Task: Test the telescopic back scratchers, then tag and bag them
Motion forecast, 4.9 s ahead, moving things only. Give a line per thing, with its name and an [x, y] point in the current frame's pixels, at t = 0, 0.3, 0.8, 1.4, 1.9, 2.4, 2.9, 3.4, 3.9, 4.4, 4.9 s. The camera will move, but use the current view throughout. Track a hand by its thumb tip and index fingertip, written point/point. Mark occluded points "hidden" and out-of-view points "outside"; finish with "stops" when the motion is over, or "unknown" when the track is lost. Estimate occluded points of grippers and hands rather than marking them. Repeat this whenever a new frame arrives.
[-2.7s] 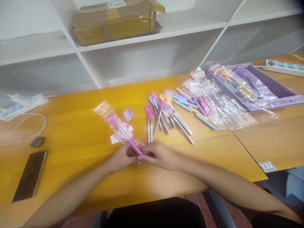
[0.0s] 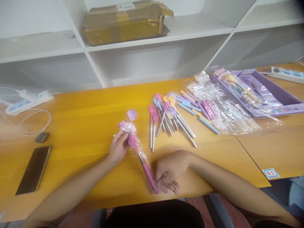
pink back scratcher in clear bag: [142, 161] [143, 160] [144, 161] [143, 161] [144, 162] [147, 170] [148, 175] [147, 174] [146, 173] [149, 173] [150, 171]
purple paper tag: [132, 115] [132, 115] [132, 115] [132, 115] [132, 115] [132, 115] [132, 115] [131, 114] [141, 110] [145, 123] [140, 125]
left hand: [128, 133]/[129, 130] [128, 134]/[124, 123] [127, 136]/[129, 130] [127, 133]/[129, 129] [127, 133]/[129, 132] [121, 130]/[120, 130] [125, 133]/[127, 134] [129, 135]/[131, 135] [124, 134]/[133, 133] [125, 134]/[136, 131] [127, 134]/[135, 127]
right hand: [162, 190]/[168, 192] [164, 192]/[169, 194] [166, 189]/[170, 196] [164, 192]/[171, 196] [163, 191]/[171, 196] [174, 193]/[178, 201] [155, 175]/[168, 177] [128, 118]/[135, 111] [141, 112]/[144, 114] [148, 123]/[145, 125] [143, 127]/[143, 122]

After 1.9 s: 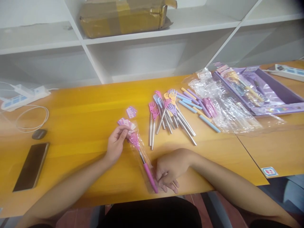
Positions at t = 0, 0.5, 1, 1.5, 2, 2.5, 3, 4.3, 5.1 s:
pink back scratcher in clear bag: [143, 160] [146, 168] [147, 173] [146, 172] [145, 171] [149, 171] stops
purple paper tag: [131, 112] [131, 112] [131, 112] [130, 111] [140, 107] [145, 120] [140, 123] [138, 128] [137, 131]
left hand: [127, 130]/[128, 129] [120, 128]/[119, 127] [124, 131]/[127, 132] [129, 132]/[130, 132] [123, 132]/[132, 131] [124, 132]/[136, 128] [127, 132]/[134, 125] [131, 134]/[135, 130] [126, 131]/[134, 128]
right hand: [162, 189]/[169, 194] [173, 191]/[177, 199] [154, 173]/[167, 175] [127, 116]/[135, 108] [140, 110]/[143, 111] [147, 121]/[145, 122] [142, 125]/[143, 120] [144, 128]/[144, 126] [142, 129]/[138, 127]

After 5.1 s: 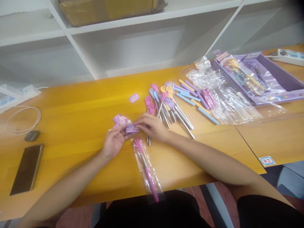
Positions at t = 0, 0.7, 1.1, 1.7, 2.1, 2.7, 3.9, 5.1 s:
purple paper tag: [132, 129] [143, 120] [135, 122] [133, 124] [133, 127] [133, 129] [135, 132] [135, 134]
right hand: [138, 126]/[134, 124] [145, 120]/[144, 116] [140, 122]/[139, 117] [138, 124]/[139, 123] [140, 125]/[134, 125] [139, 126]/[133, 126] [141, 128]/[134, 130] [138, 130]/[134, 117]

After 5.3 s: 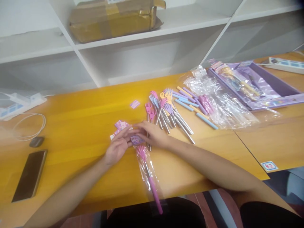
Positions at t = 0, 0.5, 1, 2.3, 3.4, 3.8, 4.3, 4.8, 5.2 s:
pink back scratcher in clear bag: [149, 175] [146, 173] [139, 174] [135, 177] [141, 175] [139, 167] [173, 141] [219, 105] [251, 78]
purple paper tag: [137, 140] [136, 137] [134, 137] [133, 140] [137, 138] [133, 136] [168, 103] [216, 77] [250, 59]
left hand: [125, 138]/[131, 125] [135, 141]/[136, 134] [134, 140]/[135, 136] [133, 137]/[131, 136] [133, 139]/[133, 134] [129, 136]/[130, 132] [126, 132]/[131, 131] [129, 135]/[134, 137] [131, 139]/[131, 142]
right hand: [137, 134]/[133, 125] [138, 133]/[136, 132] [137, 139]/[136, 136] [137, 147]/[132, 142] [144, 133]/[151, 137] [144, 173]/[144, 154] [173, 150]/[171, 151] unknown

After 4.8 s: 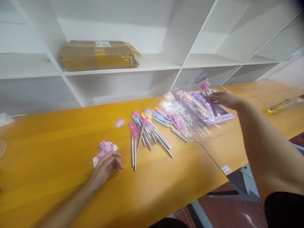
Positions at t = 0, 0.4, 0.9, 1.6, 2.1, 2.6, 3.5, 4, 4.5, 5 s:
pink back scratcher in clear bag: [183, 127] [199, 107] stops
purple paper tag: [178, 107] [196, 95] stops
purple telescopic back scratcher: [160, 140] [160, 140] [160, 140] [163, 141] hidden hidden [132, 177] [150, 143] [146, 145] [148, 147]
purple handle grip: hidden hidden hidden hidden hidden hidden [124, 169] [120, 163] [120, 163] [118, 166]
left hand: [114, 156]/[120, 158] [117, 160]/[116, 165] [116, 165]/[115, 167] [118, 165]/[118, 168] [117, 165]/[118, 168] [117, 166]/[118, 169] [125, 173]/[126, 173] [119, 164]/[123, 162] [120, 163]/[125, 159] [120, 165]/[125, 159]

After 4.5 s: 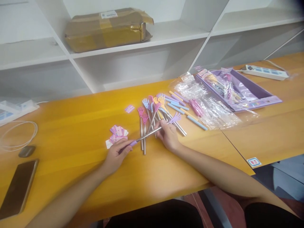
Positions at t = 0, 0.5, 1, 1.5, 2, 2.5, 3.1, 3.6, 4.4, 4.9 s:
purple telescopic back scratcher: [157, 130] [159, 132] [153, 130] [151, 134] [152, 131] [152, 131] [147, 139] [143, 148] [141, 151] [141, 152]
purple handle grip: [130, 146] [128, 148] [124, 147] [122, 149] [122, 143] [120, 144] [119, 149] [121, 153] [123, 155] [125, 156]
left hand: [130, 146]/[135, 142] [130, 148]/[134, 143] [129, 145]/[131, 142] [112, 149]/[117, 149] [106, 145]/[112, 146] [102, 146]/[109, 146] [104, 165]/[110, 158] [105, 172]/[112, 162] [109, 174]/[117, 164] [111, 176]/[121, 166]
right hand: [162, 119]/[156, 129] [159, 125]/[150, 137] [174, 107]/[172, 111] [159, 129]/[166, 127] [161, 129]/[168, 126] [159, 128]/[166, 126] [153, 130]/[158, 136] [150, 137]/[152, 147] [148, 141]/[148, 150] [146, 142]/[148, 151]

